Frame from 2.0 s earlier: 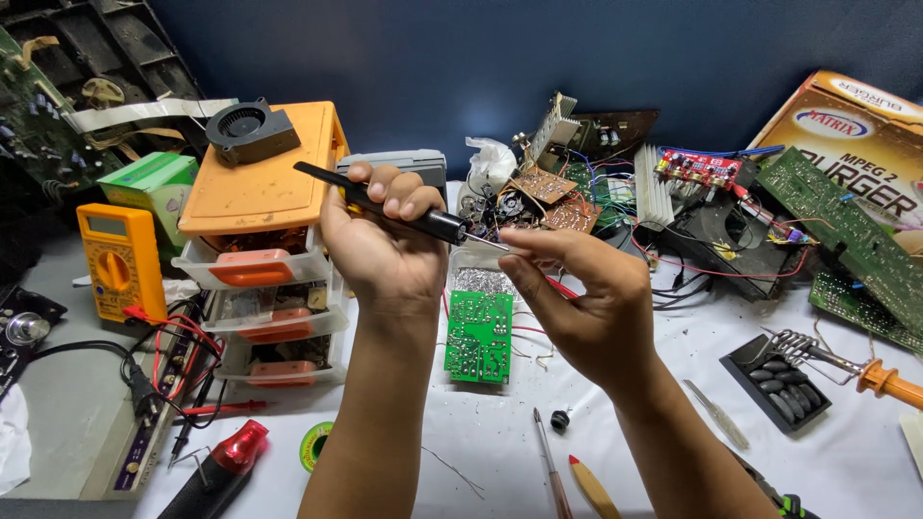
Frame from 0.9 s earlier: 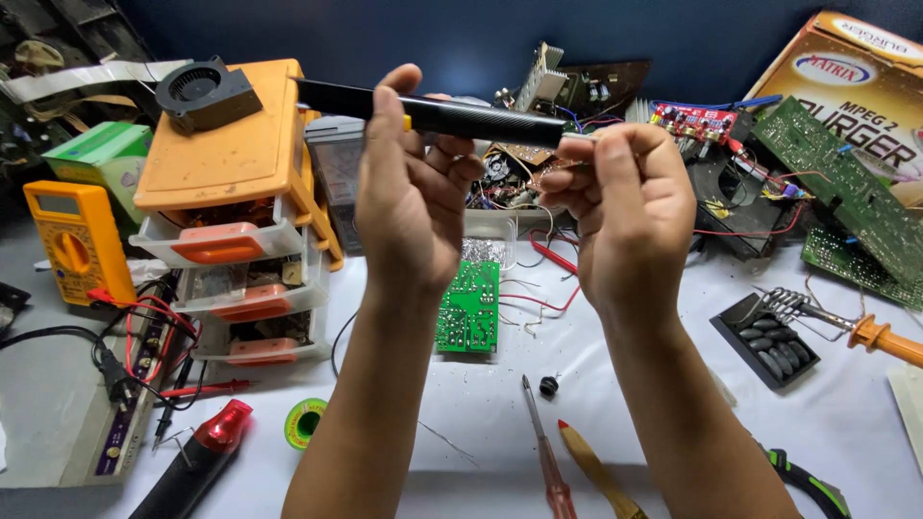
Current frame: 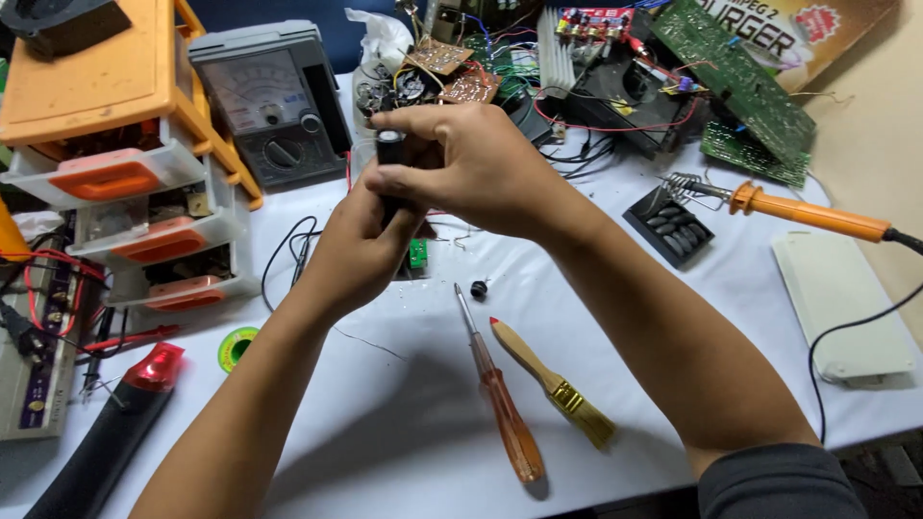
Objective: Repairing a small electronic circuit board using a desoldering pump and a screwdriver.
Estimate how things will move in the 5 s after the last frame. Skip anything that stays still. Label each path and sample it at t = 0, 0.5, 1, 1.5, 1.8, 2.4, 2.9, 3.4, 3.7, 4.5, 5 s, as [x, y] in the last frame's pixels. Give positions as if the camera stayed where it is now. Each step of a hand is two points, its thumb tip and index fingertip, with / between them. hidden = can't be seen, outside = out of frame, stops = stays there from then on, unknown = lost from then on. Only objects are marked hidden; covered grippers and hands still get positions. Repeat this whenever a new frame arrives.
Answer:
black desoldering pump: [391, 166] [354, 198] [361, 216] [367, 211] [367, 190] [370, 175] [374, 135] [373, 109] [382, 109] [381, 118] [374, 129]
thin orange screwdriver: hidden [647, 338] [645, 331] [643, 325] [642, 310] [638, 270] [634, 220] [423, 11] [425, 49] [418, 82] [413, 105]
left hand: [422, 195]/[418, 184] [375, 214]/[384, 196] [381, 227]/[388, 208] [386, 224]/[393, 206] [385, 201]/[395, 181] [389, 163]/[384, 172] [396, 131]/[389, 131] [392, 115]/[387, 92] [396, 111]/[392, 87] [407, 116]/[392, 107] [404, 129]/[389, 124]
right hand: [374, 180]/[370, 123] [630, 295]/[629, 272] [627, 327]/[640, 332] [631, 326]/[638, 329] [630, 326]/[634, 323] [651, 331]/[652, 315] [617, 234]/[611, 215] [430, 31]/[432, 16] [431, 68]/[429, 51] [413, 101]/[411, 79] [406, 121]/[407, 105]

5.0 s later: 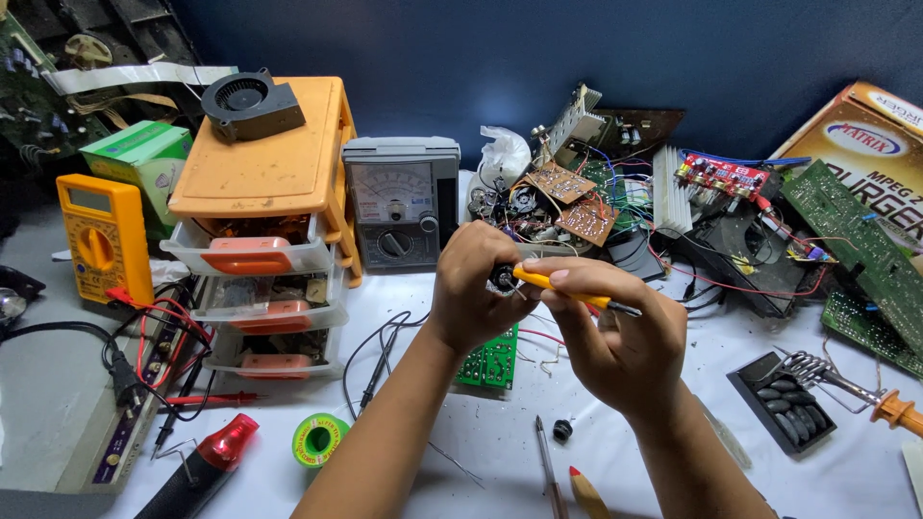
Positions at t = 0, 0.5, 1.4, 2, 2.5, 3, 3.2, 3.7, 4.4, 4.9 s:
black desoldering pump: [503, 275] [501, 283] [509, 293] [511, 271] [502, 235] [434, 226] [427, 204] [460, 195] [461, 274] [489, 293]
thin orange screwdriver: [571, 291] [567, 268] [582, 288] [626, 255] [700, 238] [761, 256] [784, 260] [793, 262] [805, 258] [795, 263]
left hand: [538, 288]/[516, 268] [556, 280]/[521, 283] [546, 275]/[521, 295] [551, 277]/[524, 269] [507, 253]/[518, 208] [448, 253]/[458, 266] [453, 246]/[516, 222] [494, 233]/[488, 243] [475, 316]/[485, 201] [506, 335]/[500, 235]
right hand: [554, 298]/[560, 283] [539, 277]/[539, 263] [565, 295]/[551, 279] [608, 261]/[625, 245] [682, 246]/[694, 228] [732, 260]/[752, 238] [753, 265]/[770, 245] [763, 271]/[778, 243] [774, 261]/[787, 239] [766, 268]/[775, 245]

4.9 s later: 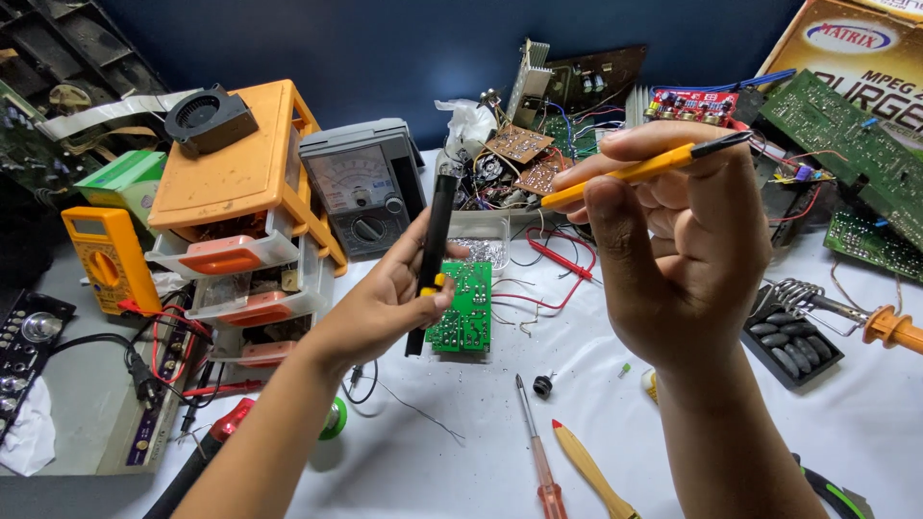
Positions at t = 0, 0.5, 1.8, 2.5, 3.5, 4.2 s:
black desoldering pump: [431, 259] [443, 280] [465, 213] [465, 217] stops
thin orange screwdriver: [632, 173] [624, 180] [552, 191] [536, 221] [553, 224] [526, 257]
left hand: [449, 297]/[440, 203] [452, 319]/[452, 235] [461, 233]/[487, 214] [466, 236]/[488, 231] [468, 244]/[508, 234] [469, 240]/[499, 233]
right hand: [603, 183]/[614, 159] [597, 191]/[612, 163] [544, 202]/[560, 186] [516, 227]/[545, 215] [525, 233]/[559, 206] [495, 263]/[529, 247]

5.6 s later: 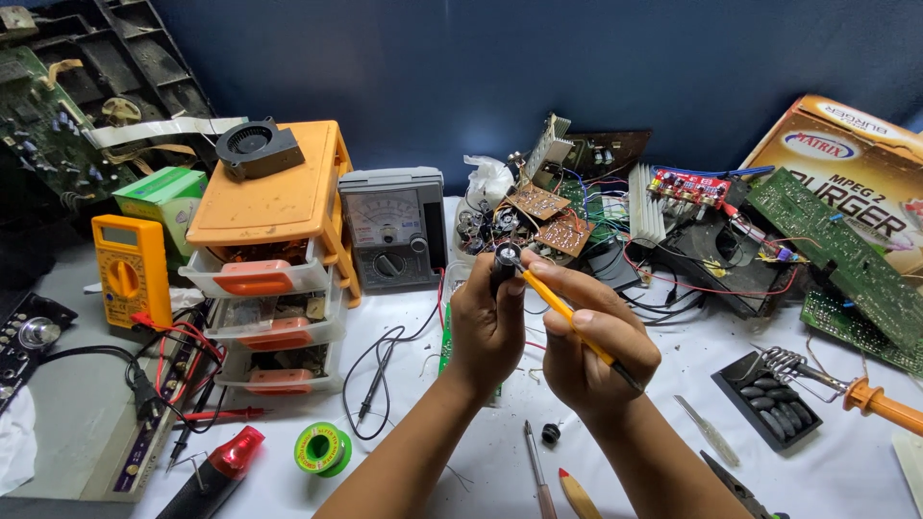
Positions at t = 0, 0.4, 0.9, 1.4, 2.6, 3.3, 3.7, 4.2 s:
black desoldering pump: [503, 267] [507, 265] [510, 265] [511, 263] [386, 268] [396, 221] [425, 273] [373, 401]
thin orange screwdriver: [573, 320] [569, 318] [591, 302] [594, 289] [571, 259] [702, 234] [713, 233] [519, 265]
left hand: [510, 281]/[524, 277] [514, 280]/[527, 280] [518, 276]/[530, 285] [517, 273]/[528, 291] [449, 278]/[432, 259] [419, 231]/[423, 246] [450, 284]/[463, 265] [377, 401]/[389, 372]
right hand: [551, 321]/[579, 320] [548, 322]/[577, 326] [561, 305]/[596, 300] [574, 294]/[602, 284] [565, 227]/[534, 214] [698, 211]/[642, 187] [695, 218]/[645, 197] [516, 272]/[524, 285]

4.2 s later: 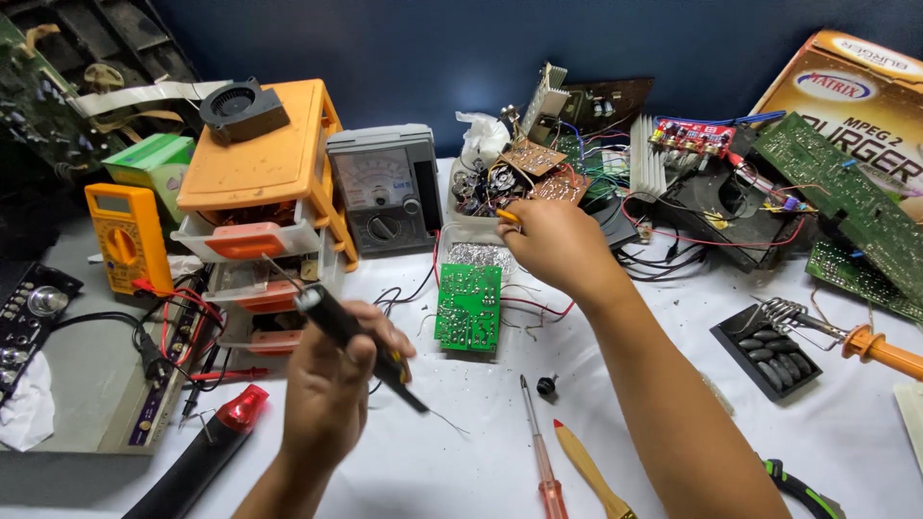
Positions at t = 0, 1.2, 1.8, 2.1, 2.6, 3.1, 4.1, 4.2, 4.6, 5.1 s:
black desoldering pump: [361, 347] [384, 407] [396, 410] [400, 412] [405, 414] [420, 422] [390, 401] [393, 401] [393, 387] [460, 241]
thin orange screwdriver: [512, 219] [477, 229] [508, 196] [512, 196] [506, 202] [506, 202] [486, 209] [486, 207] [524, 196] [599, 207]
left hand: [363, 346]/[377, 321] [388, 395]/[405, 378] [402, 396]/[418, 379] [407, 400]/[423, 380] [410, 397]/[429, 382] [428, 405]/[446, 389] [412, 408]/[404, 379] [414, 407]/[406, 379] [407, 388]/[408, 371] [514, 261]/[477, 250]
right hand: [509, 226]/[518, 240] [492, 243]/[498, 239] [478, 208]/[483, 215] [482, 211]/[475, 206] [471, 224]/[469, 212] [480, 218]/[474, 213] [471, 213]/[489, 228] [475, 209]/[501, 234] [497, 201]/[488, 200] [565, 204]/[551, 177]

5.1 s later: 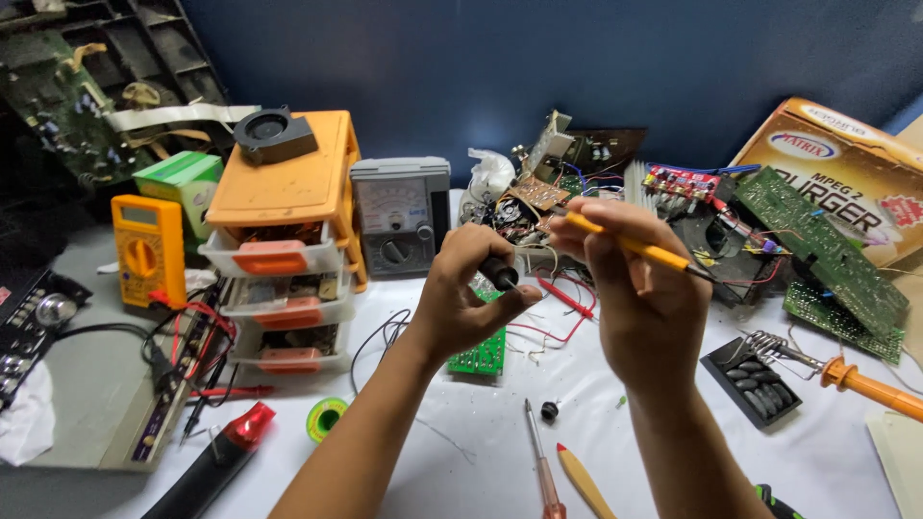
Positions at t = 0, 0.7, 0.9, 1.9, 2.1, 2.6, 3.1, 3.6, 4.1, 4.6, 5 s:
thin orange screwdriver: [629, 244] [584, 285] [576, 290] [558, 293] [557, 293] [563, 294] [559, 295] [563, 295] [549, 305] stops
left hand: [540, 289]/[505, 277] [520, 288]/[497, 262] [523, 285]/[496, 260] [524, 277]/[493, 268] [524, 278]/[494, 268] [527, 277]/[494, 269] [526, 279]/[497, 272] [530, 287]/[498, 275] [520, 278]/[486, 265] [487, 268]/[490, 255] [507, 251]/[507, 230]
right hand: [599, 239]/[586, 215] [548, 284]/[554, 268] [541, 287]/[544, 270] [518, 288]/[522, 273] [515, 288]/[520, 273] [522, 288]/[528, 274] [520, 291]/[521, 280] [526, 289]/[524, 279] [521, 297]/[513, 285] [512, 302]/[507, 293] [514, 300]/[512, 293]

